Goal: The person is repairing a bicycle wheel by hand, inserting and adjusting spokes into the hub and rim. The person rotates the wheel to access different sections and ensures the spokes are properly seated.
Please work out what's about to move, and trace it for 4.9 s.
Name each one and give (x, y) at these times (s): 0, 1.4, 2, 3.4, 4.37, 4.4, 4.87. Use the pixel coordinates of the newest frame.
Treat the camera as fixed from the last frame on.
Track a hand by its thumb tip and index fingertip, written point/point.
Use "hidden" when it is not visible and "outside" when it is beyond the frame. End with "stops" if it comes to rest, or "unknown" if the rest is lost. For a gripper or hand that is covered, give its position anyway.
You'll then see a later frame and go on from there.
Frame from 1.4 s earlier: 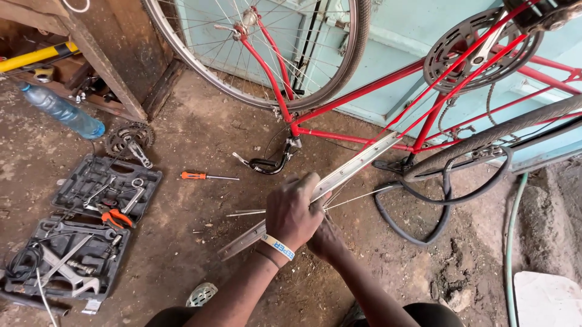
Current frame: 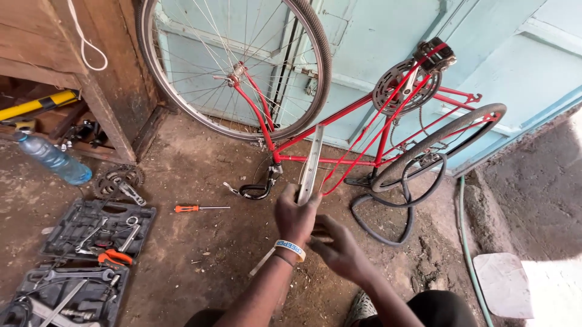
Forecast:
silver tireless bicycle wheel with spokes and sprockets: (306, 191) (379, 188) (354, 181) (336, 193) (342, 187) (342, 186) (349, 189)
left hand: (320, 193)/(309, 201) (289, 181)/(296, 190) (228, 164)/(235, 174) (221, 185)/(220, 175) (265, 163)/(252, 171) (265, 162)/(252, 171) (264, 160)/(254, 164)
right hand: (308, 239)/(304, 222) outside (515, 198)/(500, 209) (424, 220)/(424, 219) (417, 203)/(405, 215) (416, 203)/(403, 216) (422, 205)/(408, 217)

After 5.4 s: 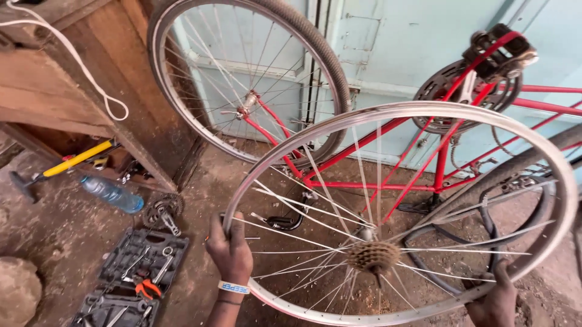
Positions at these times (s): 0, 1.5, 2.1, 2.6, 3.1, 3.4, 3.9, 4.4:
silver tireless bicycle wheel with spokes and sprockets: (373, 243) (345, 251) (347, 253) (352, 247) (356, 248) (361, 249) (367, 252) (355, 263)
right hand: (503, 258)/(492, 267) (491, 257)/(485, 256) (507, 254)/(486, 260) (485, 252)/(480, 268) (506, 254)/(491, 268) (509, 255)/(494, 271) (497, 263)/(492, 267) (471, 267)/(471, 273)

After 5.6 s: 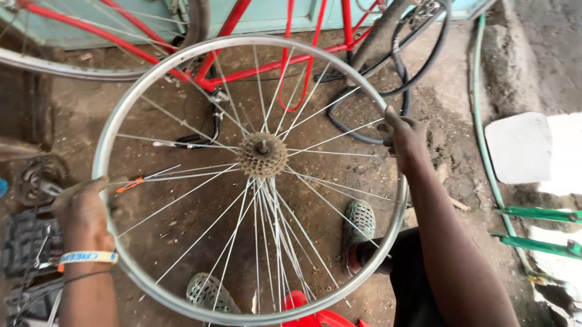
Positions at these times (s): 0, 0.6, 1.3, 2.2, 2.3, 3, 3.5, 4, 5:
silver tireless bicycle wheel with spokes and sprockets: (262, 159) (257, 142) (270, 159) (272, 180) (270, 186) (231, 221) (218, 238) (199, 277) (214, 289)
left hand: (106, 179)/(105, 182) (58, 188)/(69, 189) (86, 183)/(103, 182) (120, 208)/(134, 207) (120, 221)/(134, 224) (62, 288)/(97, 287) (31, 247)/(74, 256) (87, 234)/(102, 251) (234, 291)/(241, 307)
right hand: (387, 109)/(380, 121) (439, 90)/(396, 114) (422, 107)/(405, 109) (400, 114)/(396, 114) (395, 113)/(391, 114) (343, 130)/(334, 130) (334, 226)/(341, 204) (324, 254)/(311, 238) (243, 295)/(237, 303)

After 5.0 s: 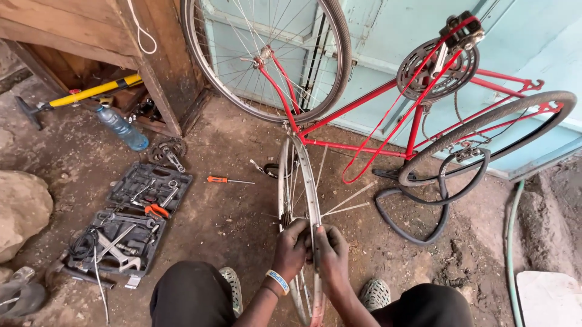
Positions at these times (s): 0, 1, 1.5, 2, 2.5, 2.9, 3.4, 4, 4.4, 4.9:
silver tireless bicycle wheel with spokes and sprockets: (303, 221) (297, 199) (283, 213) (289, 216) (286, 219) (285, 218) (280, 216) (300, 210) (313, 200) (314, 197)
left hand: (312, 229)/(312, 240) (290, 215)/(293, 200) (263, 207)/(269, 202) (271, 210)/(281, 193) (267, 198)/(276, 191) (270, 197)/(277, 186) (263, 195)/(267, 184) (302, 216)/(304, 210) (325, 225)/(328, 202) (321, 206)/(327, 202)
right hand: (319, 230)/(311, 237) (278, 291)/(275, 275) (316, 276)/(313, 265) (323, 259)/(319, 249) (329, 266)/(325, 257) (326, 265)/(321, 257) (315, 266)/(312, 256) (321, 223)/(322, 213) (317, 208)/(318, 201) (323, 203)/(326, 200)

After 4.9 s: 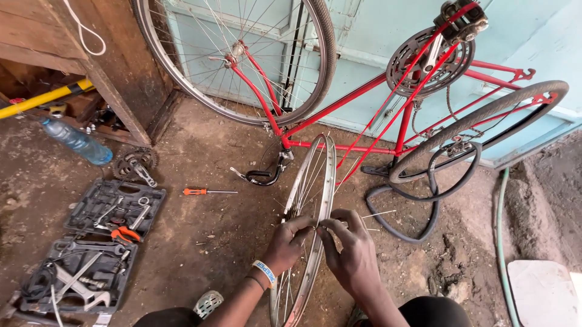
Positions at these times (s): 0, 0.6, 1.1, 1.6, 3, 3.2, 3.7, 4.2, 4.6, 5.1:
silver tireless bicycle wheel with spokes and sprockets: (306, 221) (293, 221) (289, 223) (289, 219) (288, 222) (284, 221) (272, 213) stops
left hand: (314, 228)/(321, 222) (331, 220)/(340, 223) (321, 221)/(330, 225) (318, 219)/(329, 223) (311, 219)/(305, 227) (306, 222)/(296, 217) (252, 210)/(257, 193) (246, 203)/(253, 181) (243, 201)/(251, 181) (250, 199)/(257, 178)
right hand: (318, 231)/(321, 225) (332, 224)/(335, 223) (325, 222)/(330, 219) (324, 217)/(331, 221) (320, 240)/(330, 254) (317, 267)/(324, 276) (298, 254)/(300, 256) (292, 249)/(301, 226) (277, 257)/(284, 252) (281, 245)/(286, 245)

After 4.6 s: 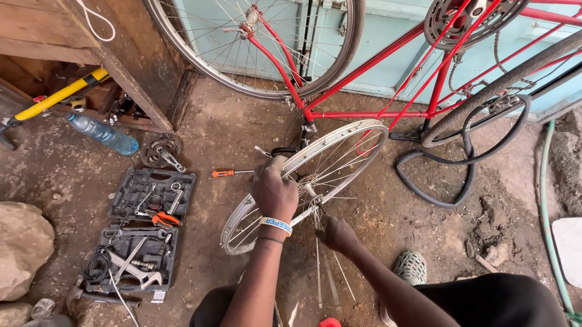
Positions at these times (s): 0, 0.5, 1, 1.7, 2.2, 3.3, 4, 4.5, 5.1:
silver tireless bicycle wheel with spokes and sprockets: (308, 189) (309, 188) (308, 187) (316, 190) (320, 185) (343, 165) (350, 156) (342, 162) (336, 161)
left hand: (281, 181)/(286, 161) (288, 179)/(292, 157) (290, 179)/(295, 161) (291, 174)/(298, 154) (297, 173)/(305, 159) (340, 176)/(351, 172) (354, 165)/(357, 173) (354, 176)/(359, 183) (326, 152)/(323, 159)
right hand: (313, 232)/(319, 226) (316, 220)/(321, 220) (305, 212)/(310, 215) (330, 234)/(328, 234) (337, 239)/(328, 237) (337, 189)/(341, 199) (340, 179)/(345, 192) (370, 128)/(380, 122) (366, 133)/(377, 132)

